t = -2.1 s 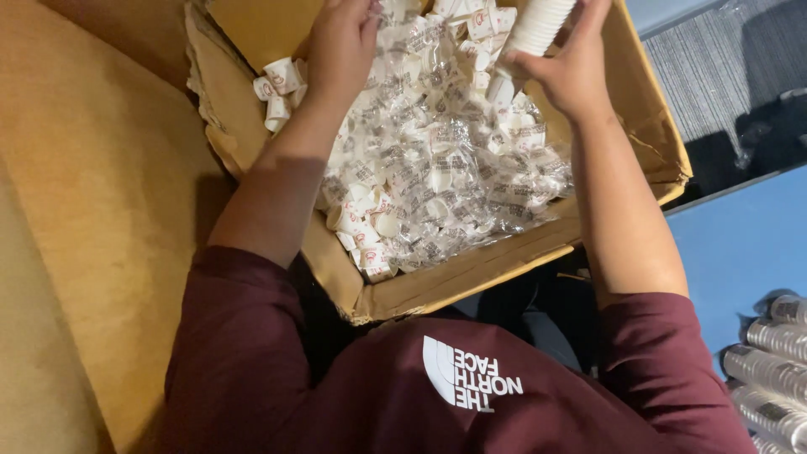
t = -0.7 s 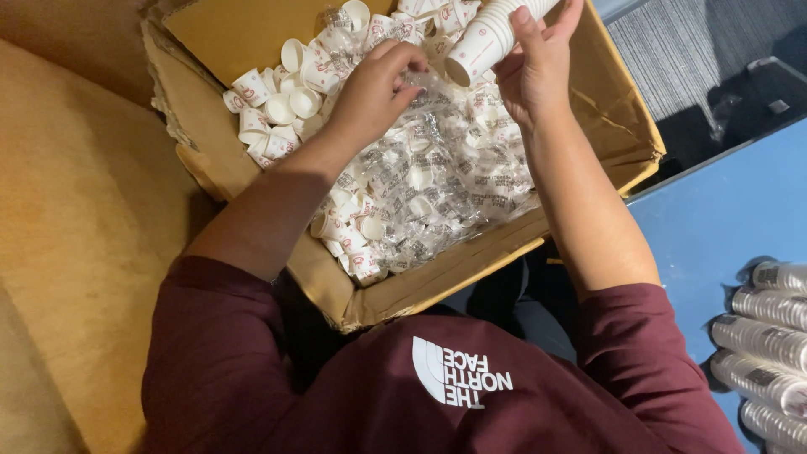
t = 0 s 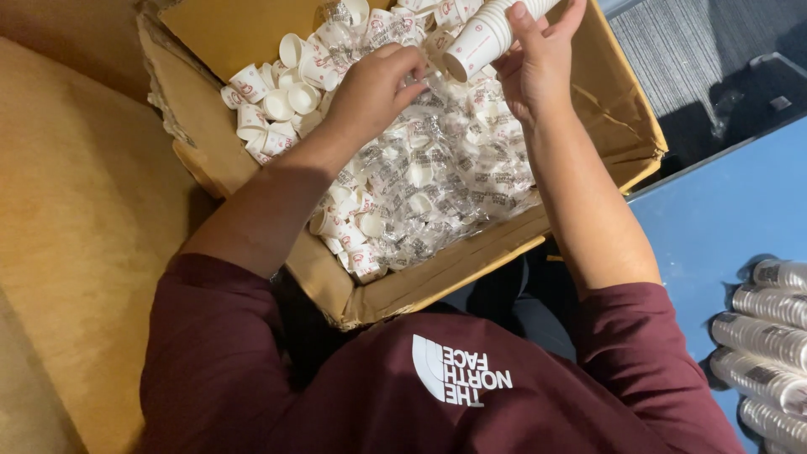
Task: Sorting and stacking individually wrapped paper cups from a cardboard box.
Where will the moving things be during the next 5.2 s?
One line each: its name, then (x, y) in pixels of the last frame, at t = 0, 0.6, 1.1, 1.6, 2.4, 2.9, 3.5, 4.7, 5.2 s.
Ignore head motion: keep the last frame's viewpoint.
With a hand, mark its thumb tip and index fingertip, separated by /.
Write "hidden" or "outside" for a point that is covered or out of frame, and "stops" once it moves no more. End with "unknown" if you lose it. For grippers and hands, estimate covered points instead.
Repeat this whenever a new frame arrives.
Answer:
stack of white paper cups: (494, 29) (489, 33) (490, 38) (503, 28) (485, 41) (485, 43) (479, 45) (447, 69) (441, 75)
clear printed plastic sleeve: (435, 103) (437, 109) (439, 125) (458, 108) (457, 120) (450, 124) (449, 122) (433, 125) (428, 125)
left hand: (422, 86)/(418, 72) (429, 94)/(425, 80) (432, 81)/(426, 74) (435, 87)/(428, 84) (448, 110)/(448, 98) (435, 106)/(436, 98) (447, 99)/(433, 56) (439, 100)/(431, 35) (428, 110)/(420, 53)
right hand: (518, 10)/outside (511, 12)/outside (490, 29)/outside (538, 3)/outside (504, 26)/outside (483, 44)/outside (464, 62)/outside (468, 95)/(479, 40) (463, 100)/(473, 49)

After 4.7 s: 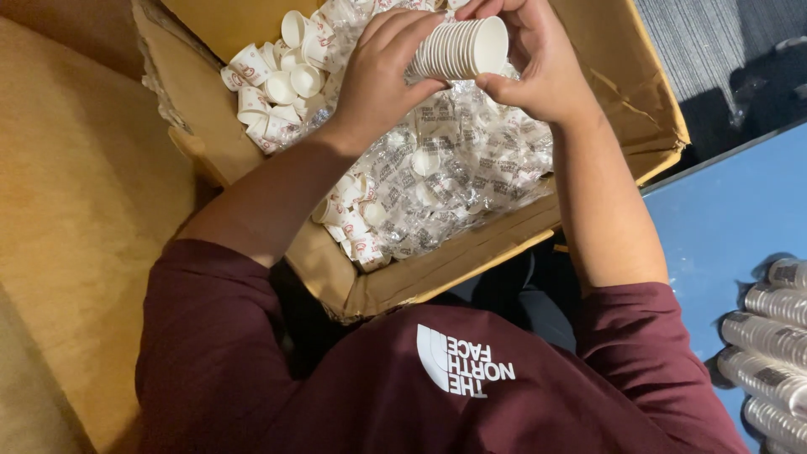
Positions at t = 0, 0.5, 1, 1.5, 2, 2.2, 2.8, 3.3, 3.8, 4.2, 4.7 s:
stack of white paper cups: (454, 50) (447, 58) (441, 77) (445, 85) (444, 74) (440, 72) (447, 73) (449, 80) (458, 76) (454, 74) (465, 74)
clear printed plastic sleeve: (439, 111) (433, 111) (433, 121) (453, 44) (457, 30) (456, 27) (436, 24) (433, 35) (456, 106) (449, 110) (463, 118)
left hand: (445, 84)/(438, 14) (434, 94)/(425, 34) (434, 92)/(438, 37) (455, 100)/(471, 86) (444, 93)/(467, 97) (440, 87)/(461, 89) (462, 102)/(478, 90) (462, 109)/(476, 97) (457, 109)/(459, 41) (443, 95)/(466, 13) (444, 83)/outside
right hand: (477, 79)/(488, 19) (471, 84)/(482, 29) (453, 111)/(457, 53) (469, 68)/(466, 53) (473, 68)/(478, 62) (470, 69)/(475, 58) (466, 62)/(476, 55) (478, 62)/(478, 48) (478, 67)/(486, 53) (491, 64)/(489, 53) (492, 82)/(496, 76)

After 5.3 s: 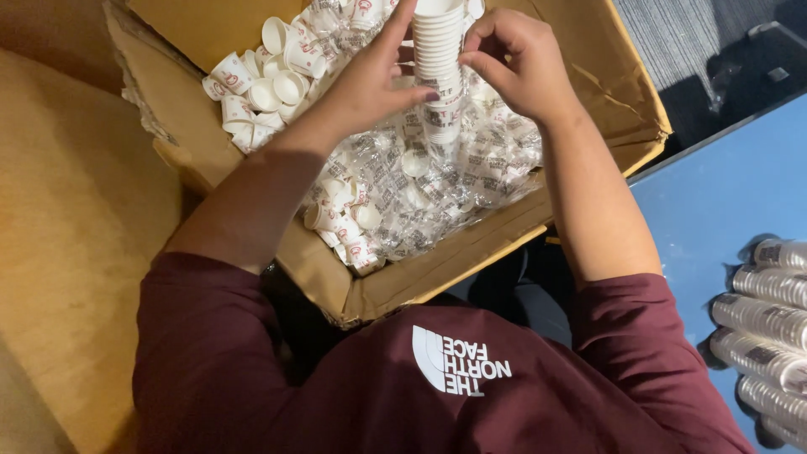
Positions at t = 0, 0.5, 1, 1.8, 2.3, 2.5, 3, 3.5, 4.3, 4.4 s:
stack of white paper cups: (439, 69) (439, 55) (432, 48) (445, 115) (437, 107) (440, 103) (437, 110) (456, 61) (444, 64) (441, 65)
clear printed plastic sleeve: (441, 111) (441, 89) (434, 88) (439, 131) (430, 118) (432, 113) (433, 122) (441, 86) (421, 89) (419, 89)
single white paper cup: hidden hidden hidden hidden hidden (475, 26) (455, 38) (485, 18) hidden hidden
left hand: (431, 88)/outside (419, 69)/outside (423, 77)/(420, 6) (421, 98)/(431, 44) (424, 142)/(421, 102) (424, 137)/(422, 95) (434, 128)/(414, 72) (447, 112)/(434, 60) (447, 104)/(426, 43) (445, 105)/(425, 44)
right hand: (462, 62)/(475, 52) (470, 51)/(475, 44) (454, 74)/(465, 55) (453, 84)/(457, 64) (491, 43)/(510, 34) (459, 57)/(493, 30) (444, 72)/(466, 14) (491, 30)/outside (467, 62)/(467, 22) (463, 67)/(462, 27)

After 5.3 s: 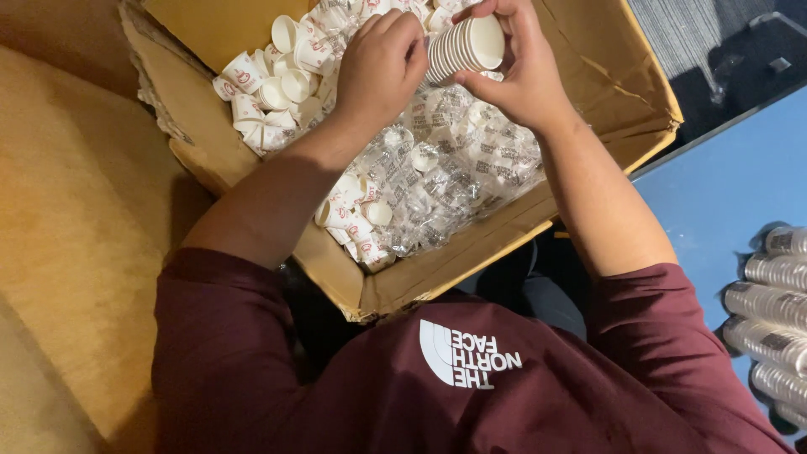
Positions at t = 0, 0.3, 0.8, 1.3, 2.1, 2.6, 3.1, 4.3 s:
stack of white paper cups: (459, 50) (466, 59) (454, 83) (452, 91) (428, 65) (430, 71) (431, 72) (443, 49)
clear printed plastic sleeve: (432, 69) (445, 64) (433, 86) (430, 82) (436, 107) (433, 111) (430, 108) (434, 76)
left hand: (422, 42)/(412, 44) (430, 56)/(419, 57) (437, 66)/(431, 64) (456, 128)/(457, 38) (422, 50)/outside (423, 53)/outside (423, 48)/outside (439, 91)/outside
right hand: (454, 81)/(481, 21) (448, 90)/(463, 29) (465, 86)/(450, 61) (457, 90)/(470, 75) (450, 66)/(455, 25) (450, 71)/(458, 57) (455, 78)/(459, 66) (468, 74)/(474, 61)

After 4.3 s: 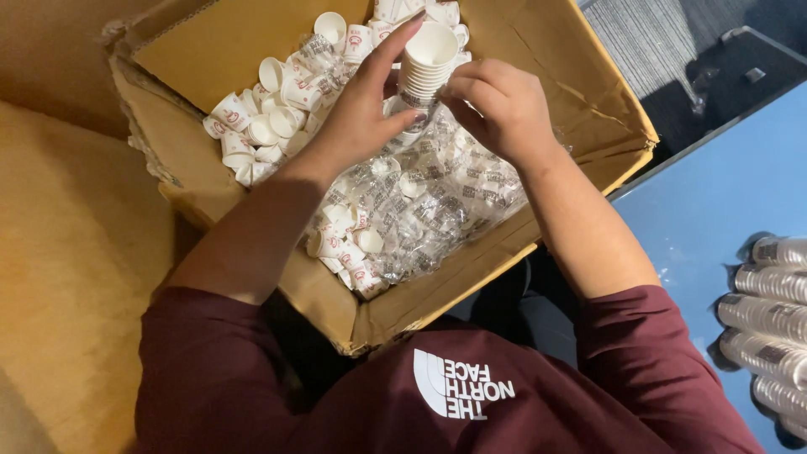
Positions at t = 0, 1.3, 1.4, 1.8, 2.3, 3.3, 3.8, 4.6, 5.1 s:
stack of white paper cups: (422, 78) (453, 59) (456, 58) (453, 70) (452, 66) (446, 74) (439, 83) (425, 88) (427, 98)
clear printed plastic sleeve: (415, 103) (446, 80) (449, 81) (445, 92) (446, 85) (428, 107) (417, 106) (418, 118) (422, 121)
left hand: (422, 116)/(416, 22) (448, 146)/(427, 56) (448, 147)/(442, 79) (447, 146)/(439, 98) (445, 133)/(429, 66) (447, 146)/(420, 57) (434, 127)/(422, 74) (433, 115)/(410, 56) (441, 128)/(424, 39)
right hand: (448, 100)/(452, 88) (490, 52)/(498, 45) (496, 51)/(505, 45) (490, 63)/(501, 63) (473, 81)/(494, 17) (452, 97)/(476, 20) (447, 105)/(467, 36) (447, 85)/(459, 66) (460, 85)/(465, 73)

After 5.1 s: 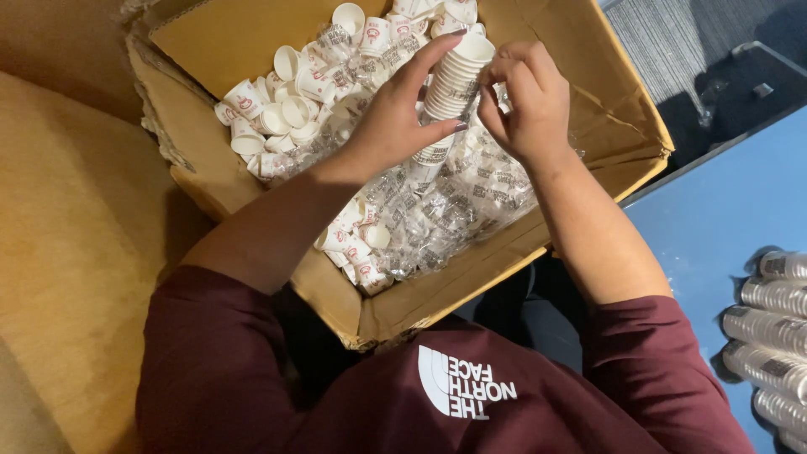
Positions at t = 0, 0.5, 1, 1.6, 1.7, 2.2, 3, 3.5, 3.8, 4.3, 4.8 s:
stack of white paper cups: (449, 95) (454, 91) (440, 83) (448, 130) (446, 135) (454, 112) (443, 119) (447, 120) (438, 123) (460, 149) (454, 137)
clear printed plastic sleeve: (443, 119) (453, 111) (436, 99) (443, 138) (442, 143) (453, 120) (443, 121) (447, 115) (438, 120) (461, 144) (455, 133)
left hand: (460, 127)/(452, 35) (431, 79)/(447, 51) (425, 71)/(432, 59) (452, 114)/(458, 103) (455, 115)/(460, 106) (459, 139)/(468, 98) (443, 113)/(442, 82) (428, 83)/(432, 77) (438, 104)/(434, 96) (452, 135)/(451, 115) (449, 139)/(448, 124)
right hand: (484, 84)/(491, 73) (486, 79)/(489, 68) (471, 85)/(467, 78) (467, 96)/(464, 93) (465, 99)/(465, 96) (481, 78)/(494, 69) (472, 88)/(472, 78) (481, 86)/(483, 79) (450, 132)/(457, 107) (470, 139)/(477, 123) (467, 149)/(466, 125)

